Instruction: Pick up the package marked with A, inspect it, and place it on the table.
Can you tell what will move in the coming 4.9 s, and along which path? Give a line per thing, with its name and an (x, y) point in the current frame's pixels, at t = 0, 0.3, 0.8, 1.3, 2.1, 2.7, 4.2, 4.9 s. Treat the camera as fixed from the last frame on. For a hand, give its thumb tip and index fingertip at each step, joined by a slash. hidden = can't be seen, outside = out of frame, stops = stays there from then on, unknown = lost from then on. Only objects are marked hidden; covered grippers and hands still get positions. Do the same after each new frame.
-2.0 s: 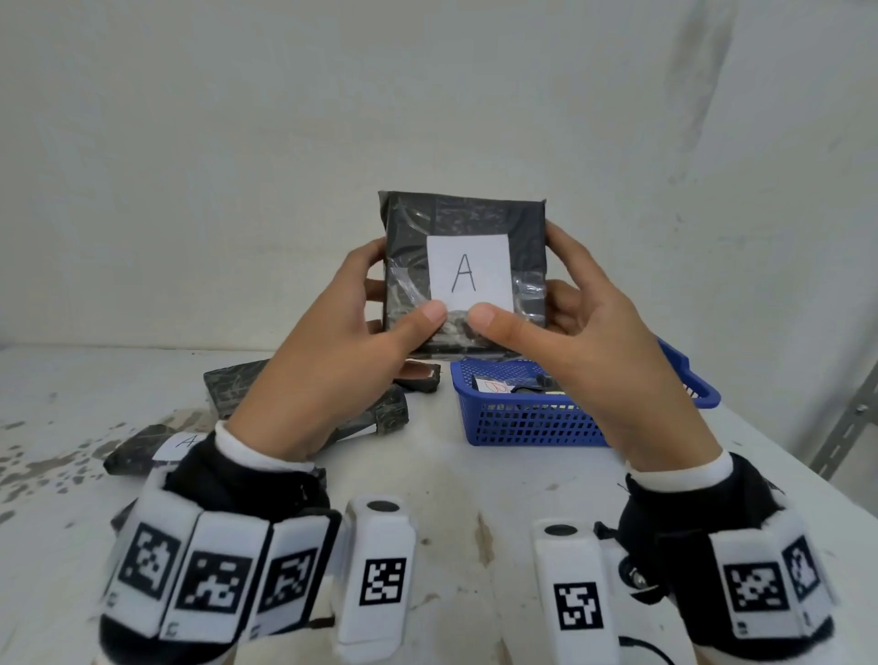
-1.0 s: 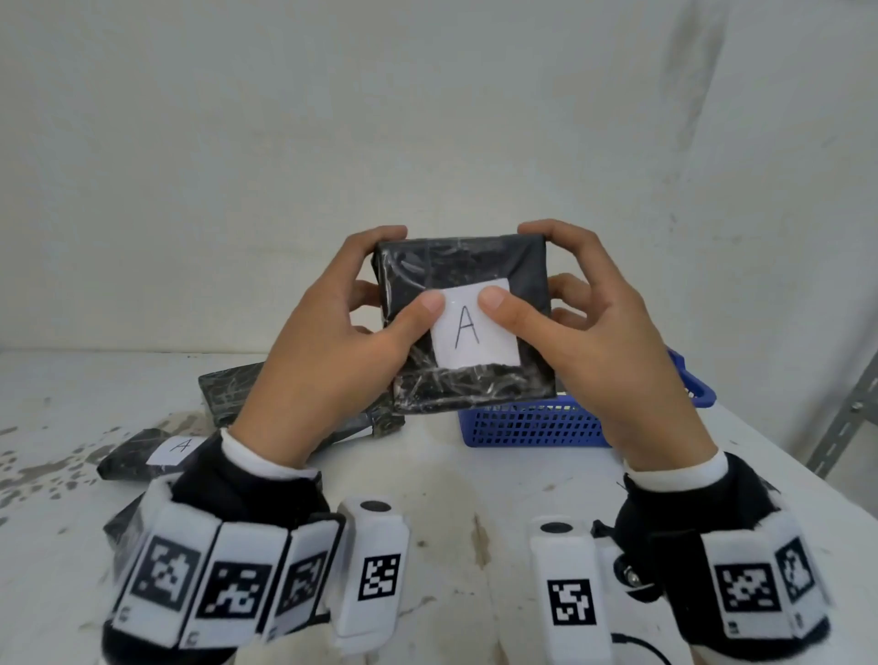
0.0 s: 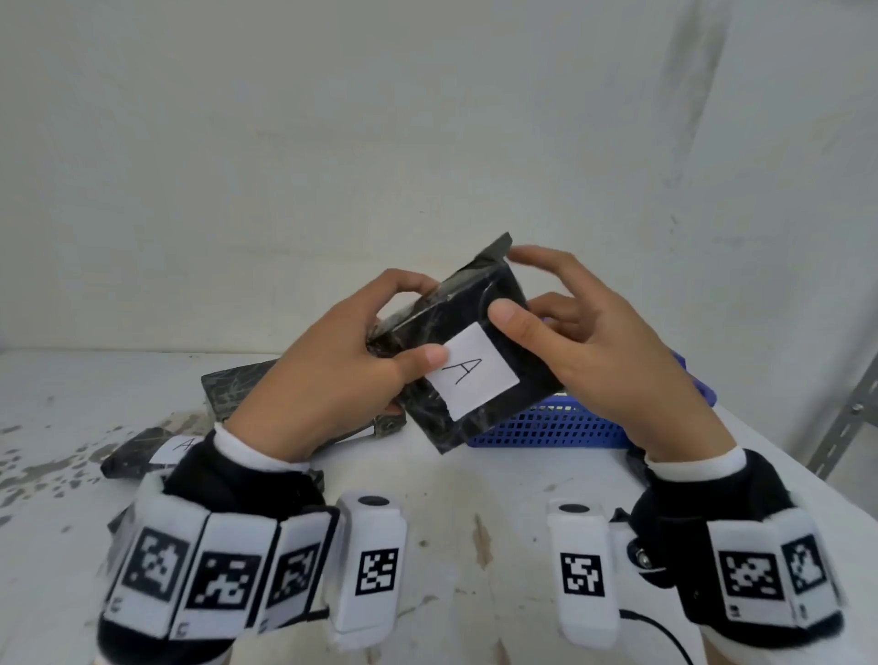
square black package labeled A: (466, 350) (451, 336) (473, 303) (474, 317) (466, 279) (463, 286) (472, 334) (472, 300)
left hand: (452, 346)/(455, 292) (451, 326)/(415, 278) (445, 282)/(441, 256) (458, 263)/(442, 284) (464, 311)/(431, 209) (424, 285)/(400, 234) (441, 277)/(425, 255) (437, 272)/(438, 257)
right hand: (497, 305)/(493, 260) (493, 293)/(486, 270) (485, 306)/(487, 295) (500, 286)/(474, 283) (470, 320)/(525, 208) (517, 282)/(529, 232) (505, 282)/(521, 241) (508, 279)/(501, 283)

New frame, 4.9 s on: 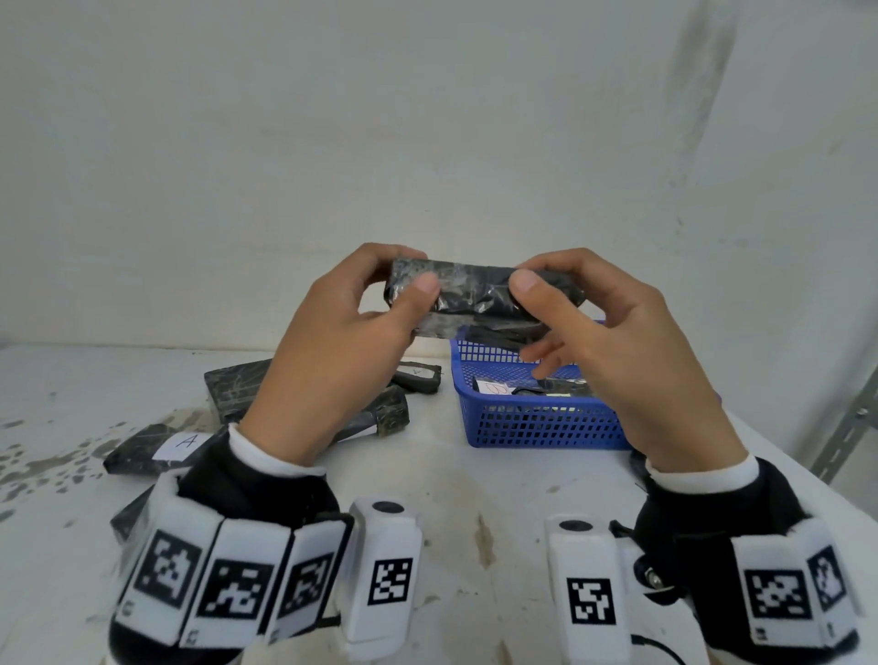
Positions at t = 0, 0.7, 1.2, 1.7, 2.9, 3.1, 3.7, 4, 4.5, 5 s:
square black package labeled A: (480, 299) (480, 291) (476, 269) (483, 274) (475, 331) (473, 334) (471, 318) (475, 332) (468, 293) (472, 313)
left hand: (445, 270)/(446, 255) (472, 284)/(426, 256) (465, 307)/(417, 213) (458, 289)/(430, 231) (462, 281)/(443, 254) (462, 273)/(444, 252) (425, 244)/(427, 282) (438, 251)/(435, 287) (441, 282)/(394, 231) (452, 267)/(435, 243)
right hand: (517, 278)/(510, 282) (515, 310)/(514, 253) (505, 312)/(541, 209) (500, 293)/(521, 230) (494, 287)/(520, 237) (497, 286)/(519, 251) (517, 278)/(507, 292) (494, 294)/(507, 316) (537, 266)/(524, 310) (513, 295)/(532, 206)

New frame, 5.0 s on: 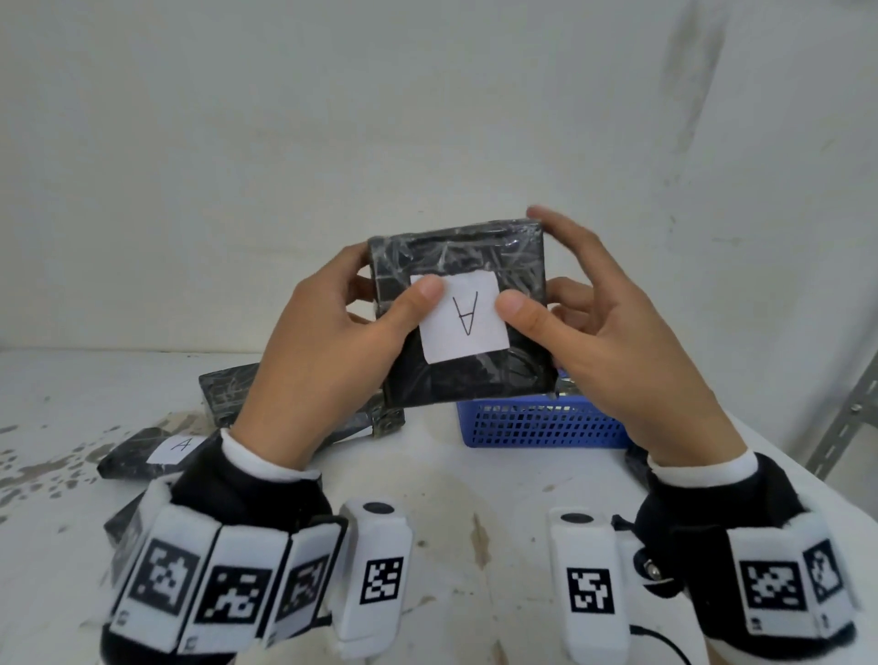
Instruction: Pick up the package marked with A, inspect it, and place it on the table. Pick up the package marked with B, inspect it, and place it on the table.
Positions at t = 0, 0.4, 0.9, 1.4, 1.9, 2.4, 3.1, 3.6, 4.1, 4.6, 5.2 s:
square black package labeled A: (462, 313) (469, 330) (465, 301) (471, 328) (554, 406) (578, 475) stops
small oblong black package labeled B: hidden hidden hidden hidden hidden (277, 523) (277, 523) (277, 523) (277, 523) (269, 505) (424, 343)
left hand: (441, 267)/(426, 244) (436, 275)/(433, 236) (428, 244)/(440, 243) (434, 244)/(442, 208) (532, 385)/(522, 392) (560, 456)/(541, 462) (564, 456)/(543, 459) (519, 431)/(522, 444) (297, 460)/(283, 475) (293, 522)/(245, 464) (416, 359)/(392, 286)
right hand: (503, 295)/(522, 206) (511, 286)/(522, 244) (521, 280)/(507, 260) (505, 278)/(493, 258) (620, 326)/(598, 344) (750, 419)/(740, 409) (722, 473)/(719, 461) (705, 409)/(702, 401) (448, 462)/(442, 469) (430, 466)/(426, 471) (466, 337)/(456, 287)

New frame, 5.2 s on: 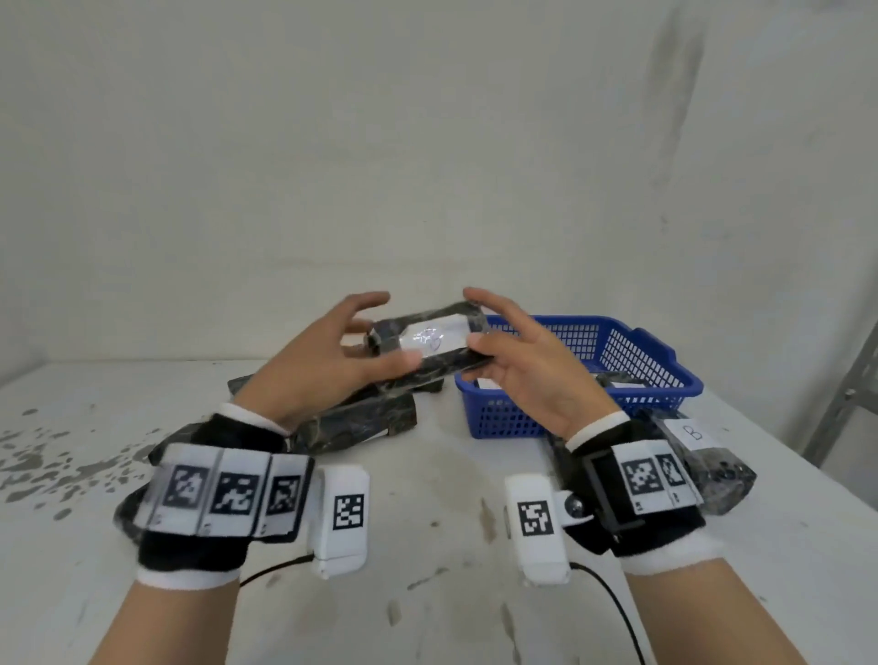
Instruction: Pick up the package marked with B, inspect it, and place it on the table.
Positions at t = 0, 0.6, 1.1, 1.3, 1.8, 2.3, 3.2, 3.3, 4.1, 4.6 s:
small oblong black package labeled B: (431, 346) (442, 293) (451, 290) (447, 289) (448, 290) (437, 296) (441, 298) (441, 294) stops
left hand: (425, 359)/(401, 296) (421, 313)/(395, 244) (442, 304)/(420, 247) (426, 293)/(412, 241) (404, 272)/(419, 255) (433, 286)/(413, 261) (419, 268)/(423, 286) (432, 274)/(425, 276) (415, 262)/(428, 284) (436, 279)/(410, 251)
right hand: (468, 339)/(458, 295) (480, 298)/(476, 250) (456, 300)/(484, 247) (471, 291)/(480, 245) (490, 268)/(483, 251) (455, 293)/(477, 258) (476, 264)/(486, 247) (467, 272)/(471, 260) (476, 266)/(464, 280) (458, 297)/(478, 259)

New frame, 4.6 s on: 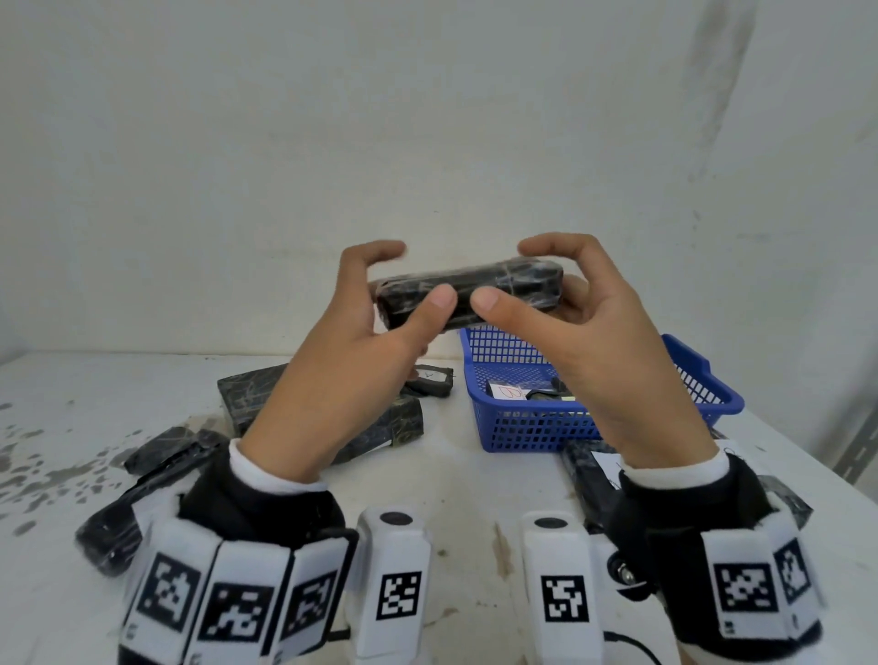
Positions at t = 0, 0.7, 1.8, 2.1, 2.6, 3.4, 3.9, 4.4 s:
left hand: (459, 276)/(426, 240) (399, 268)/(404, 230) (420, 247)/(427, 265) (436, 250)/(442, 271) (439, 261)/(438, 264) (409, 254)/(428, 252) (468, 272)/(419, 260) (452, 281)/(420, 228)
right hand: (486, 300)/(508, 253) (516, 277)/(518, 228) (523, 249)/(506, 238) (500, 255)/(505, 254) (505, 268)/(493, 231) (505, 262)/(487, 260) (480, 278)/(484, 250) (495, 294)/(525, 216)

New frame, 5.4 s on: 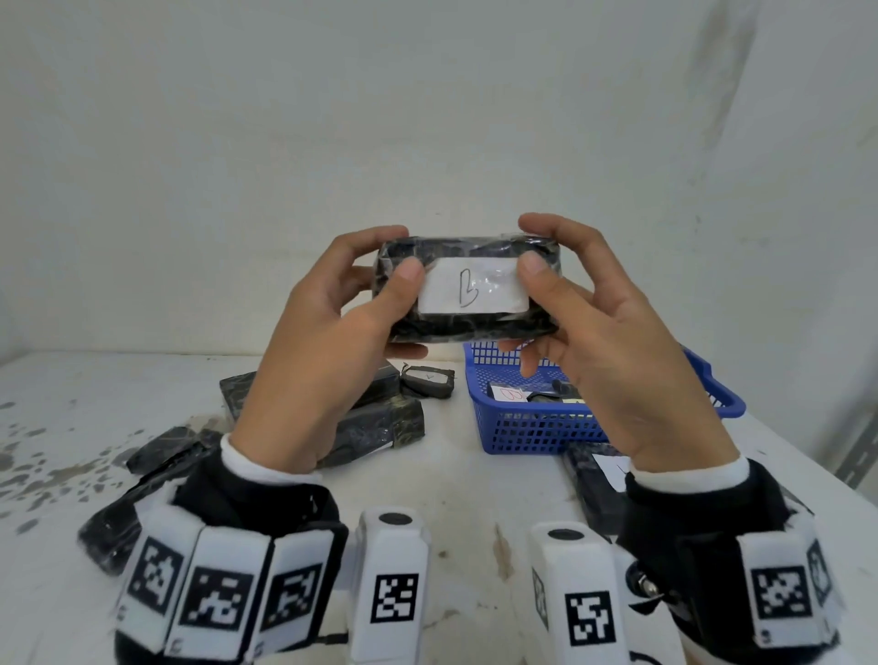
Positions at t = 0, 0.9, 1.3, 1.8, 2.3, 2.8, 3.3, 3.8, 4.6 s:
small oblong black package labeled B: (468, 288) (477, 287) (464, 294) (459, 295) (453, 311) (475, 300) (483, 305) (470, 290) (464, 337)
left hand: (420, 264)/(422, 233) (425, 253)/(431, 245) (423, 257)/(424, 268) (449, 292)/(422, 246) (456, 309)/(427, 263) (468, 292)/(466, 260) (469, 288)/(466, 285) (473, 303)/(433, 254) (452, 294)/(436, 273)
right hand: (520, 262)/(514, 226) (514, 263)/(512, 235) (531, 258)/(501, 270) (504, 266)/(492, 281) (475, 303)/(467, 261) (496, 307)/(489, 264) (486, 301)/(493, 282) (483, 315)/(520, 212) (479, 292)/(465, 270)

